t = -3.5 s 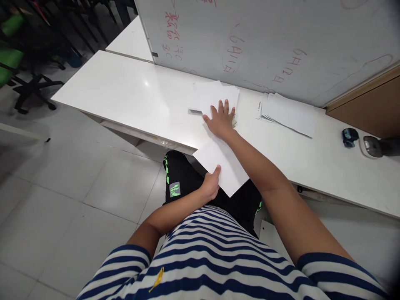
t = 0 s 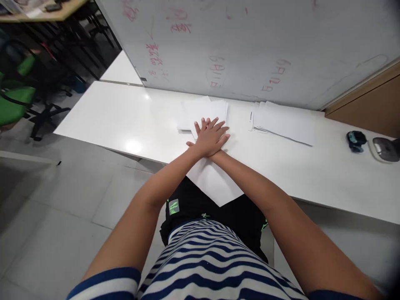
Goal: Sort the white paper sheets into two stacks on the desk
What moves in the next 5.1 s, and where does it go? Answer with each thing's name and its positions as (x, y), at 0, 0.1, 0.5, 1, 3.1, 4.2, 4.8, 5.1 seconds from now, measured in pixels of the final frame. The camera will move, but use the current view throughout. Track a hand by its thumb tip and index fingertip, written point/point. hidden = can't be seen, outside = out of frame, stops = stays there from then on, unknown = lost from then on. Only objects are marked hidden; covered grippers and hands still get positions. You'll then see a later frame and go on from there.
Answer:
small beige stapler: hidden hidden hidden hidden hidden (213, 151) (215, 146) (220, 141)

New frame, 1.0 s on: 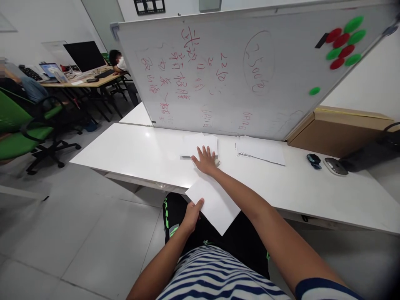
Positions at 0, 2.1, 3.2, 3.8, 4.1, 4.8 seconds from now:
small beige stapler: hidden hidden (210, 172) (212, 168) (216, 164) (216, 164)

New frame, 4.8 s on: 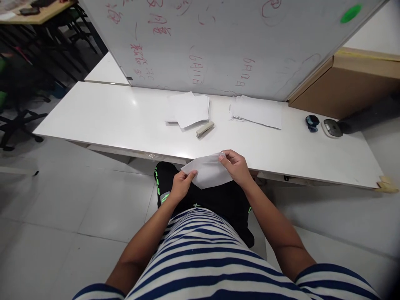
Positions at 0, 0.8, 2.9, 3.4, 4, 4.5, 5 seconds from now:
stapled white paper set: (209, 171) (207, 173) hidden (259, 113) stops
small beige stapler: (205, 129) (205, 129) (205, 130) (204, 134) (200, 137) (204, 135) (204, 135)
white paper sheets: (190, 110) (190, 110) (190, 110) (190, 110) (190, 107) (183, 114) (177, 135)
left hand: (196, 171)/(196, 169) (199, 171)/(199, 171) (202, 134)/(199, 132) (204, 138)/(202, 134) (204, 139)/(202, 135) (177, 126)/(192, 125) (162, 136)/(176, 129)

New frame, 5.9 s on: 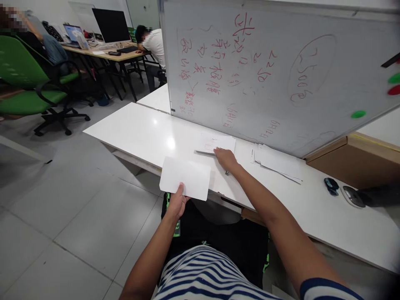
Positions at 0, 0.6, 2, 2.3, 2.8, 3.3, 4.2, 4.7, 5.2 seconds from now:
white paper sheets: (186, 178) (186, 178) (190, 180) (190, 178) (203, 173) (196, 174) (191, 176) (193, 176) (205, 176)
white sheet with red writing: (215, 144) (210, 143) (210, 142) (232, 127) (276, 163) stops
printed white sheet: hidden hidden hidden (216, 145) (216, 145) (216, 145) (215, 147) (209, 143) (205, 173)
left hand: (183, 182)/(179, 176) (184, 183)/(180, 177) (188, 184)/(184, 178) (189, 184)/(185, 177) (202, 178)/(196, 172) (194, 179)/(190, 173) (188, 181)/(185, 176) (190, 180)/(187, 175) unknown
right hand: (218, 156)/(215, 153) (219, 149)/(218, 150) (223, 151)/(221, 149) (253, 134)/(250, 132) (293, 165)/(287, 162) (249, 153)/(245, 148) (214, 153)/(214, 155) (216, 150)/(215, 150) (201, 190)/(195, 187)

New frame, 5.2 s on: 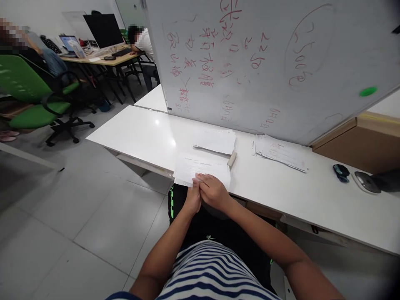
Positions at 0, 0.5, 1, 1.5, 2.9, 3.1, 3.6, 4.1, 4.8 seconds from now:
white paper sheets: (202, 172) (205, 172) (190, 180) (188, 185) (209, 181) (227, 179) (240, 172) (241, 175) (240, 182)
printed white sheet: (202, 169) (205, 169) (191, 178) (189, 182) hidden hidden hidden hidden hidden
printed white sheet: (215, 141) (215, 141) (214, 138) (211, 140) (212, 178) (232, 177) hidden hidden hidden
right hand: (199, 187)/(193, 184) (206, 195)/(198, 189) (214, 152)/(213, 146) (217, 150)/(217, 152) (229, 192)/(231, 182) (244, 192)/(242, 184) (256, 180)/(252, 176) (251, 184)/(249, 175) (255, 187)/(252, 178)

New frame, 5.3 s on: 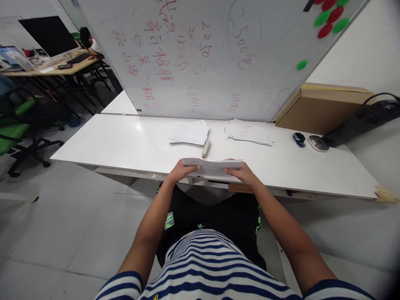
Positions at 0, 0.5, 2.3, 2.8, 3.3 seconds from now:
white paper sheets: (212, 167) (212, 169) (224, 188) (219, 189) hidden
left hand: (200, 167)/(201, 161) (199, 164)/(198, 163) (208, 173)/(204, 177) (208, 172)/(209, 177) unknown
right hand: (225, 170)/(223, 164) (221, 168)/(222, 163) (195, 157)/(191, 153) (187, 156)/(189, 147) (187, 156)/(189, 145)

